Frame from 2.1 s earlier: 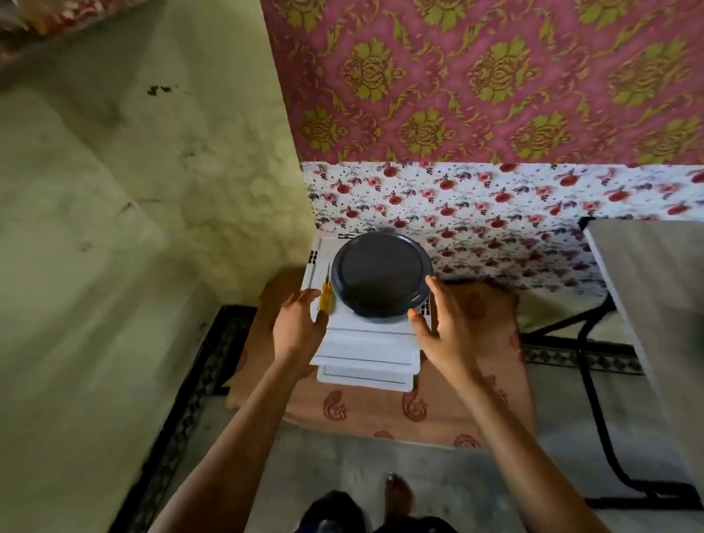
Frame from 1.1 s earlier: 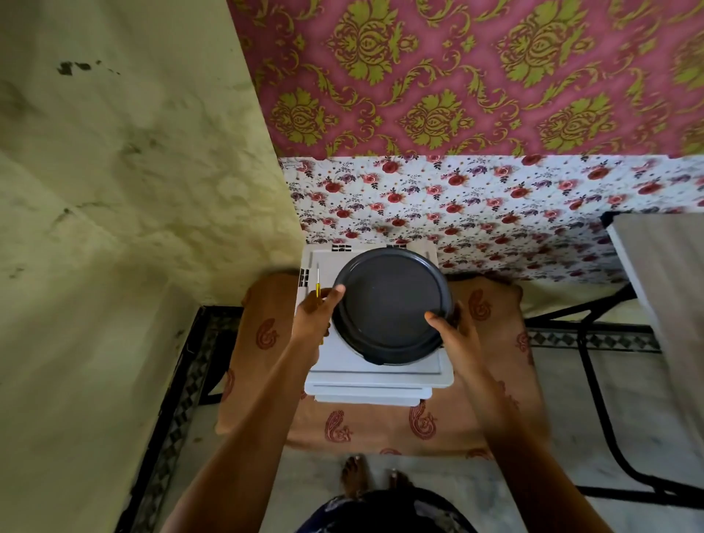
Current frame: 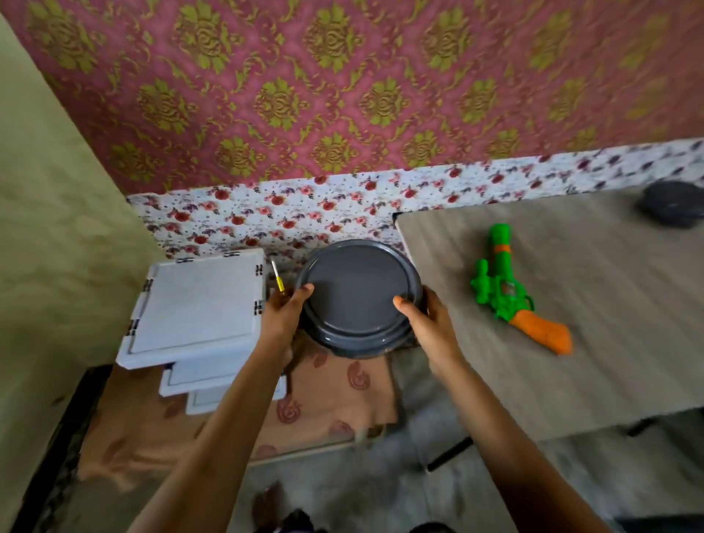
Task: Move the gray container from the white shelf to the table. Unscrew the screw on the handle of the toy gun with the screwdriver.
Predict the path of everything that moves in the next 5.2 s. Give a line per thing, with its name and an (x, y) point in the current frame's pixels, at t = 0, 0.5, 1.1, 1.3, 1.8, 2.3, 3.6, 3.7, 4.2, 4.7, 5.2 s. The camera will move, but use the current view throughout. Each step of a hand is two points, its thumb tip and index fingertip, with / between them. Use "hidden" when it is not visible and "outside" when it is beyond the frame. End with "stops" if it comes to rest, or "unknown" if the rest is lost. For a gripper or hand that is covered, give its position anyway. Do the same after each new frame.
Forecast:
round gray lidded container: (359, 297) (494, 289) (573, 255) (616, 248) (691, 224) (640, 202) outside stops
yellow-handled screwdriver: (279, 282) (408, 262) (496, 234) (536, 235) (618, 221) (586, 202) (600, 274) (595, 277) (578, 293) (562, 308) (615, 326)
green and orange toy gun: (507, 291) (507, 291) (507, 291) (507, 291) (507, 291) (507, 291) (507, 291) (507, 291) (512, 286) (559, 288) (617, 301)
left hand: (312, 285)/(309, 290) (442, 268)/(431, 273) (523, 239)/(517, 246) (560, 242)/(557, 247) (629, 226)/(633, 230) (601, 203)/(601, 211) (606, 285)/(611, 282) (599, 287)/(607, 289) (552, 303)/(508, 301) (593, 320)/(553, 308) (649, 339)/(607, 325)
right hand: (395, 300)/(401, 287) (534, 293)/(536, 281) (610, 264)/(610, 257) (646, 254)/(640, 248) (703, 233)/(692, 224) (660, 206)/(654, 203) (638, 282)/(628, 268) (637, 287)/(627, 274) (648, 318)/(635, 303) (653, 321)/(642, 305) (689, 335)/(674, 318)

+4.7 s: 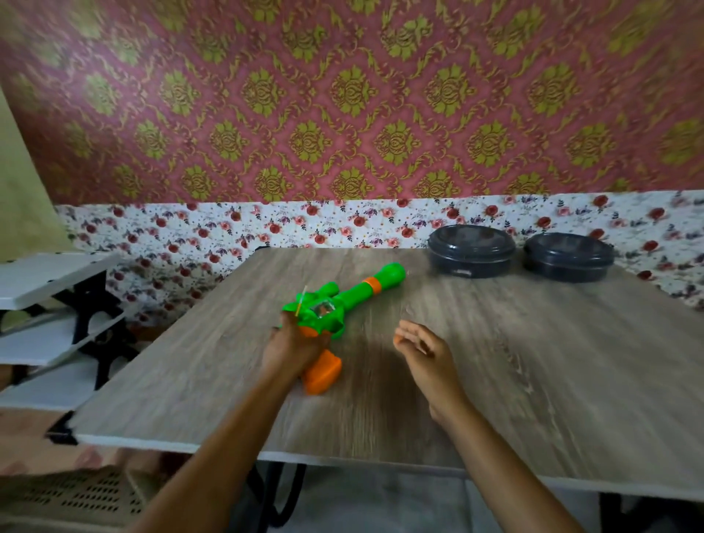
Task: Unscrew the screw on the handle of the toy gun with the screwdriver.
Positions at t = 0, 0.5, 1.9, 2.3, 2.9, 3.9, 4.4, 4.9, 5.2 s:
yellow-handled screwdriver: (297, 312) (336, 334) (364, 291) (365, 316) (380, 320) (391, 329) stops
green and orange toy gun: (333, 304) (382, 320) (460, 263) (458, 265) (458, 264) stops
left hand: (333, 334)/(300, 316) (376, 359)/(339, 338) (364, 314)/(361, 282) (371, 314)/(352, 295) (382, 318)/(360, 289) (387, 323)/(368, 319) (384, 323)/(365, 315) (384, 324)/(369, 306) (394, 327)/(371, 318)
right hand: (396, 340)/(397, 321) (433, 362)/(435, 343) (422, 318)/(419, 305) stops

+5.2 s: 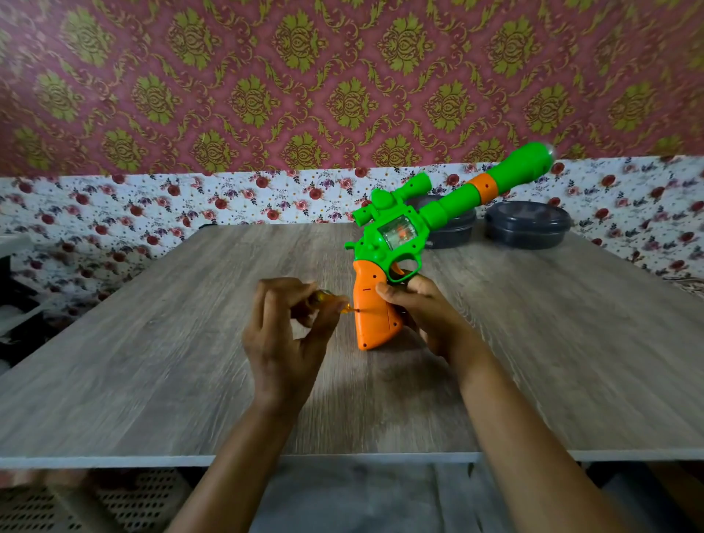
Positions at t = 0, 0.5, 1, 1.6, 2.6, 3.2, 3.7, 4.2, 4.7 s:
left hand: (337, 295)/(311, 286) (310, 286)/(309, 258) (325, 286)/(315, 263) (316, 281)/(283, 273) (335, 292)/(311, 267) (330, 288)/(315, 261) (337, 288)/(302, 277) (314, 283)/(307, 260) (330, 286)/(301, 280)

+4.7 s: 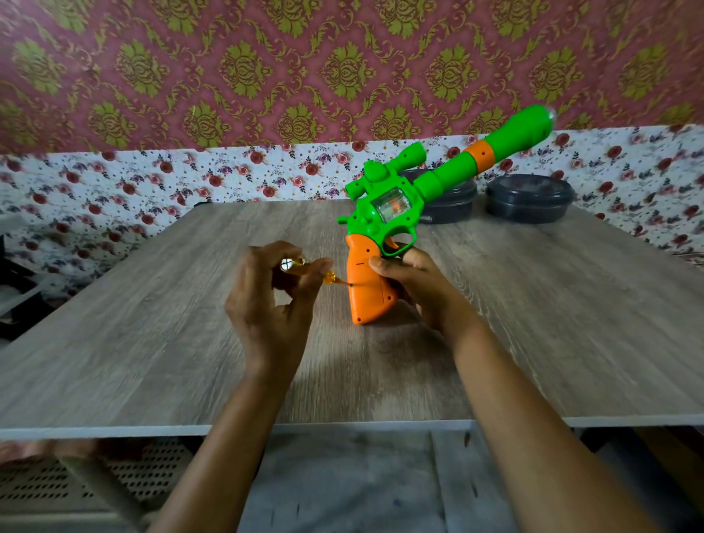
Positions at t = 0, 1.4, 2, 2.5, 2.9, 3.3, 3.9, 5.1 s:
yellow-handled screwdriver: (321, 274) (327, 276) (330, 263) (325, 272) (330, 263) (325, 273) (328, 263) (324, 271)
left hand: (323, 256)/(293, 251) (334, 266)/(298, 265) (304, 254)/(302, 213) (329, 259)/(298, 249) (324, 256)/(309, 224) (336, 266)/(294, 252) (317, 254)/(303, 233) (332, 259)/(299, 245)

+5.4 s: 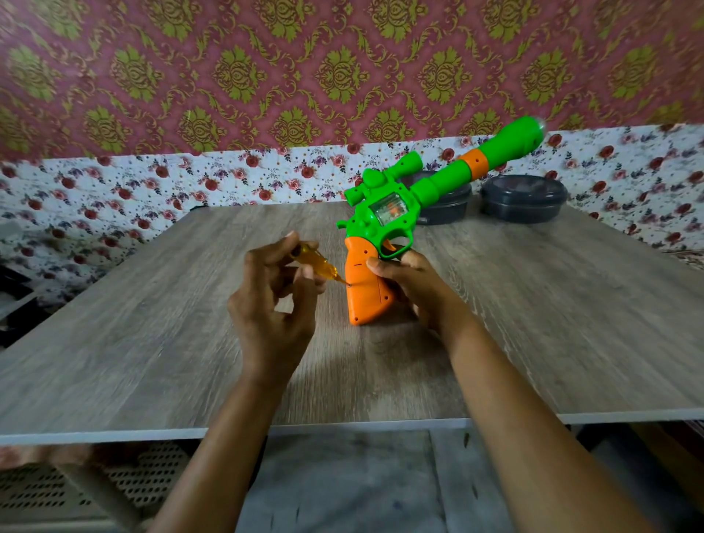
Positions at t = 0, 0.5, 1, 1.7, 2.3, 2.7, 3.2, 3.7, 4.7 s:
yellow-handled screwdriver: (321, 265) (320, 268) (319, 272) (326, 272) (299, 274) (257, 261) (326, 291) (323, 299) (322, 296)
green and orange toy gun: (400, 203) (400, 203) (401, 203) (403, 203) (400, 203) (400, 203) (348, 159) (243, 195) (226, 250)
left hand: (303, 260)/(291, 240) (322, 261)/(299, 233) (328, 265)/(293, 257) (316, 271)/(322, 241) (303, 253)/(277, 251) (281, 241)/(288, 252) (329, 260)/(345, 260) (319, 256)/(331, 255) (313, 254)/(327, 249)
right hand: (366, 263)/(361, 248) (365, 263)/(360, 249) (366, 262)/(361, 247) (367, 262)/(364, 247) (366, 261)/(361, 248) (363, 265)/(360, 256) (329, 231)/(339, 214) (308, 242)/(303, 211) (308, 259)/(282, 224)

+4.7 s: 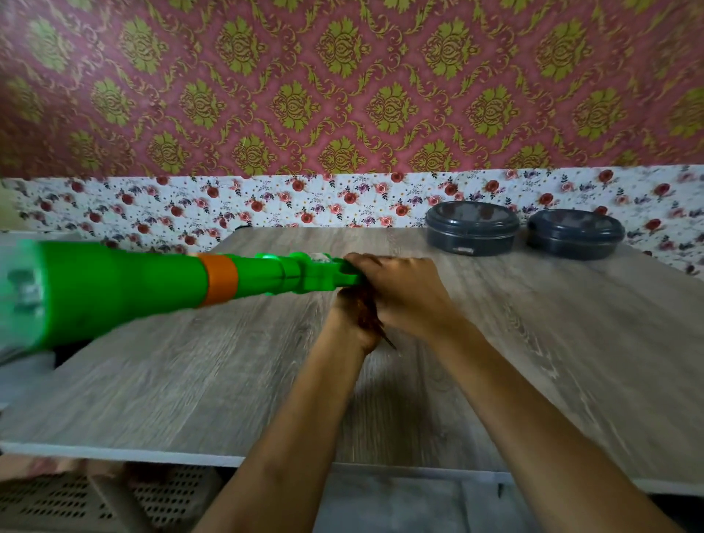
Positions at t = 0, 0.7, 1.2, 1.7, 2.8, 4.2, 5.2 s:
yellow-handled screwdriver: (375, 324) (377, 328) (378, 327) (363, 308) (378, 275) stops
green and orange toy gun: (288, 274) (303, 241) (429, 184) (475, 232) (452, 239) stops
left hand: (367, 281)/(383, 277) (378, 283)/(388, 279) (384, 289)/(397, 288) (351, 255)/(362, 253) (372, 261)/(364, 233) (377, 265)/(369, 234) (376, 268)/(375, 224)
right hand: (367, 286)/(343, 251) (370, 276)/(353, 237) (413, 261)/(416, 246) (425, 281)/(429, 285) (412, 289)/(407, 286) stops

